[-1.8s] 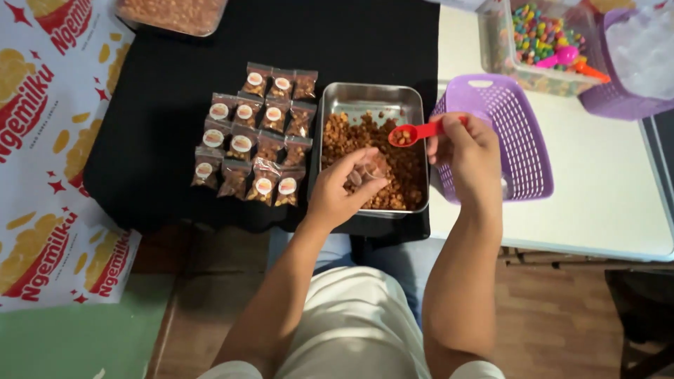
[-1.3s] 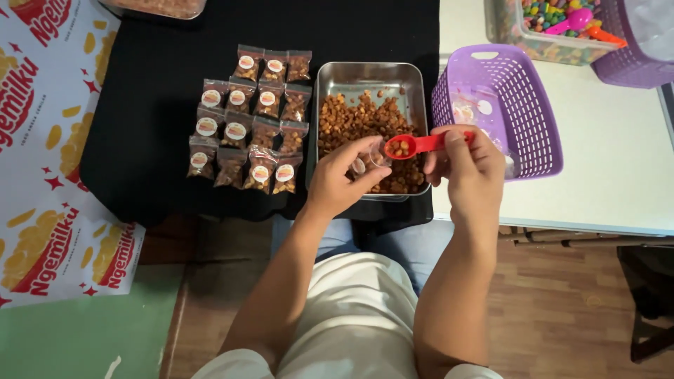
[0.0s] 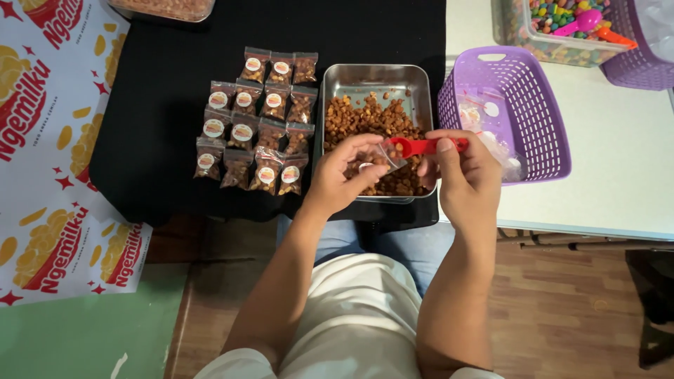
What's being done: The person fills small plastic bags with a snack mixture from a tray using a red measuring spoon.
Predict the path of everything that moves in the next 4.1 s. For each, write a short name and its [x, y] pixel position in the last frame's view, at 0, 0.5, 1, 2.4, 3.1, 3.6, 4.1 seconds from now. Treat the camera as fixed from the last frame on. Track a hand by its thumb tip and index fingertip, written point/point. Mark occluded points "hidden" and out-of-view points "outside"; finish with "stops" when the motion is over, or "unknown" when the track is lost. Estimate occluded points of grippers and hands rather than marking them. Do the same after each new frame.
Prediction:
red measuring spoon: [420, 146] [418, 146] [417, 150] [403, 156] [396, 80] [354, 89] [396, 85]
small clear zip bag with round label: [378, 161] [378, 160] [375, 161] [371, 170] [331, 149] [362, 161] [361, 159]
left hand: [384, 168]/[379, 140] [382, 167]/[380, 135] [388, 177]/[381, 136] [396, 183]/[389, 153] [361, 150]/[338, 124] [386, 168]/[382, 145] [385, 171]/[377, 143]
right hand: [444, 139]/[427, 135] [442, 138]/[425, 133] [430, 144]/[417, 143] [427, 153]/[410, 148] [408, 72]/[404, 73] [364, 78]/[354, 84] [419, 69]/[403, 72]

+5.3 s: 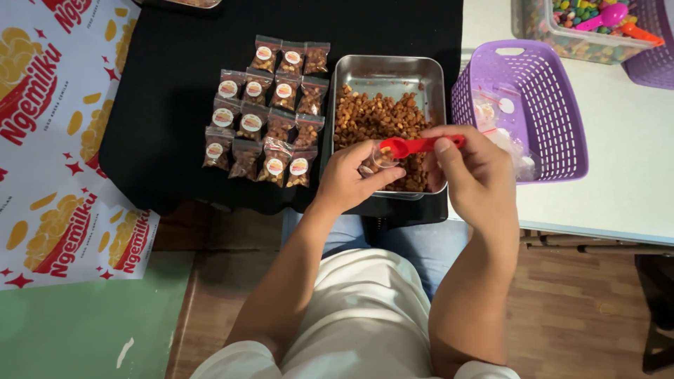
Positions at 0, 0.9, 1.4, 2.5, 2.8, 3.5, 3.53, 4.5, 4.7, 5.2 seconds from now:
red measuring spoon: [415, 145] [407, 112] [435, 141] [419, 160] [413, 157] [422, 154] [424, 154] [420, 164] stops
small clear zip bag with round label: [378, 161] [371, 166] [357, 154] [361, 157] [361, 156] [363, 156] [364, 156] [378, 169] stops
left hand: [401, 175]/[392, 156] [396, 168]/[390, 151] [382, 156]/[376, 142] [387, 159]/[381, 146] [387, 160]/[380, 145] [388, 161]/[381, 146] [390, 162]/[383, 146] [403, 174]/[394, 165] stops
right hand: [441, 140]/[424, 135] [426, 102]/[416, 104] [454, 129]/[446, 131] [435, 152]/[420, 155] [432, 148]/[417, 152] [449, 144]/[433, 146] [452, 144]/[436, 146] [445, 154]/[428, 154] [445, 157]/[427, 156] [440, 162]/[424, 159]

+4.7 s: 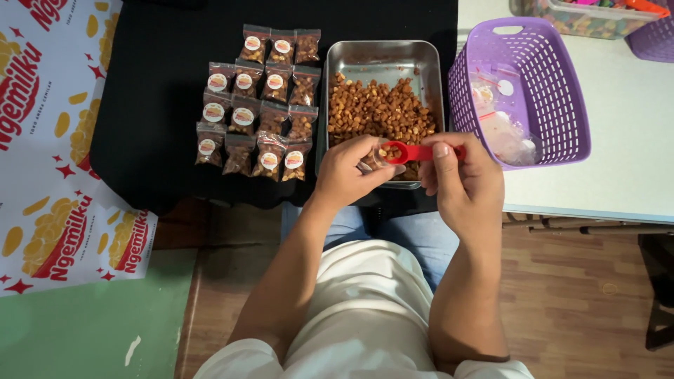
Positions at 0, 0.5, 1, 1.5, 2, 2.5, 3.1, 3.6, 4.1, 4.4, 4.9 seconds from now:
red measuring spoon: [416, 153] [414, 156] [408, 154] [409, 152] [416, 122] [404, 131] stops
small clear zip bag with round label: [374, 159] [373, 160] [372, 159] [373, 158] [373, 148] [387, 157] [388, 162] [391, 164] [392, 163] [392, 165] [396, 167]
left hand: [400, 163]/[390, 152] [395, 164]/[393, 150] [399, 165]/[392, 146] [401, 166]/[391, 148] [375, 137]/[385, 126] [391, 131]/[394, 129] [388, 143]/[391, 141] [390, 148]/[391, 143] [385, 144]/[389, 142] [391, 147]/[392, 144] [397, 152]/[397, 148]
right hand: [442, 144]/[424, 144] [438, 150]/[421, 147] [426, 152]/[413, 148] [429, 154]/[416, 150] [426, 138]/[418, 127] [404, 140]/[402, 137] [406, 141]/[404, 145] stops

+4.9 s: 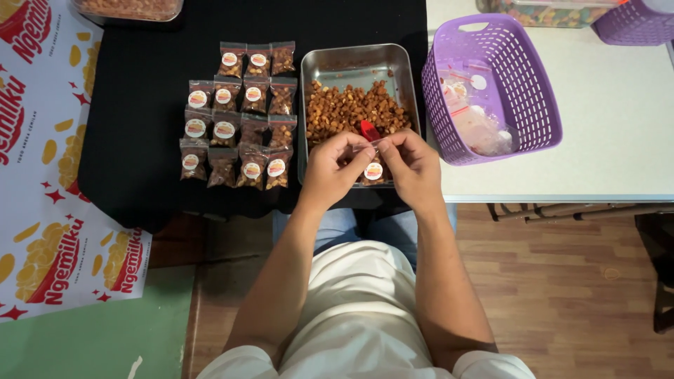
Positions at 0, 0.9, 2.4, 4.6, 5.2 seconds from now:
small clear zip bag with round label: [373, 166] [379, 153] [208, 53] stops
small clear zip bag with round label: hidden hidden hidden [492, 41] [398, 115]
left hand: [372, 151]/[372, 148] [382, 165]/[370, 135] [218, 89]/[212, 86] unknown
right hand: [380, 143]/[379, 148] [395, 132]/[392, 138] [383, 134]/[375, 130] [507, 29]/[509, 29] [376, 133]/[381, 132]

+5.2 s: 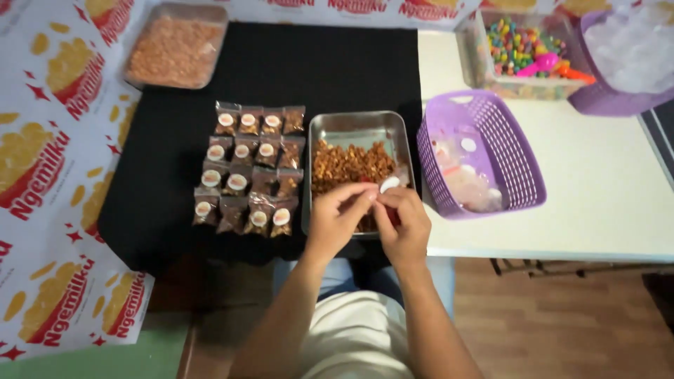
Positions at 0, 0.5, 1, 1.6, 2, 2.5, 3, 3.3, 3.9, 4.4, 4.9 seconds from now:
small clear zip bag with round label: [392, 184] [374, 210] [371, 208] [370, 207] [374, 211] [372, 212] stops
left hand: [374, 191]/[375, 184] [375, 203]/[373, 200] [375, 209]/[373, 204] [374, 209]/[365, 197] [376, 216]/[368, 194] [374, 218]/[367, 195] [378, 222]/[371, 200] [377, 219]/[370, 198] [372, 216]/[366, 197] [376, 220]/[366, 196] [373, 222]/[367, 195]
right hand: [373, 199]/[377, 198] [370, 213]/[375, 201] [380, 213]/[374, 204] [370, 219]/[375, 205] [383, 214]/[379, 210] [374, 224]/[375, 216] [376, 226]/[377, 222] [381, 222]/[380, 222] [373, 222]/[380, 216] [374, 224]/[374, 220] [380, 219]/[374, 218]

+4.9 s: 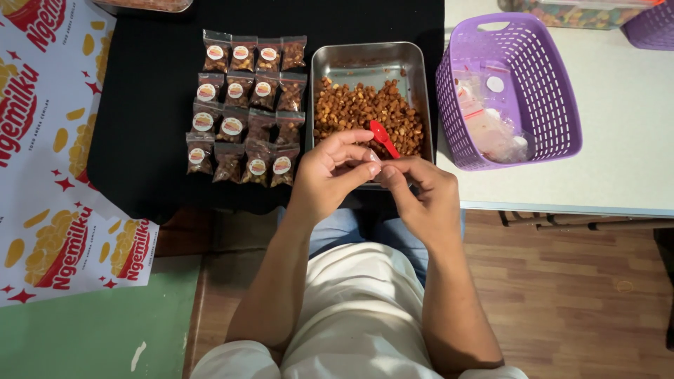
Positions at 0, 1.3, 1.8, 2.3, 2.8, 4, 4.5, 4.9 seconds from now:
small clear zip bag with round label: [374, 161] [388, 162] [385, 172] [382, 169] [378, 168] [392, 163] [385, 166] [386, 168]
left hand: [377, 170]/[371, 137] [384, 184]/[374, 130] [393, 175]/[399, 149] [394, 183]/[397, 139] [395, 179]/[394, 146] [389, 189]/[396, 147] [401, 184]/[402, 140] [401, 179]/[397, 147]
right hand: [385, 166]/[378, 165] [404, 161]/[403, 164] [395, 163]/[392, 165] [396, 163]/[393, 165] [397, 162]/[394, 165] [411, 161]/[409, 164] [410, 163]/[409, 170] [408, 162]/[406, 172]

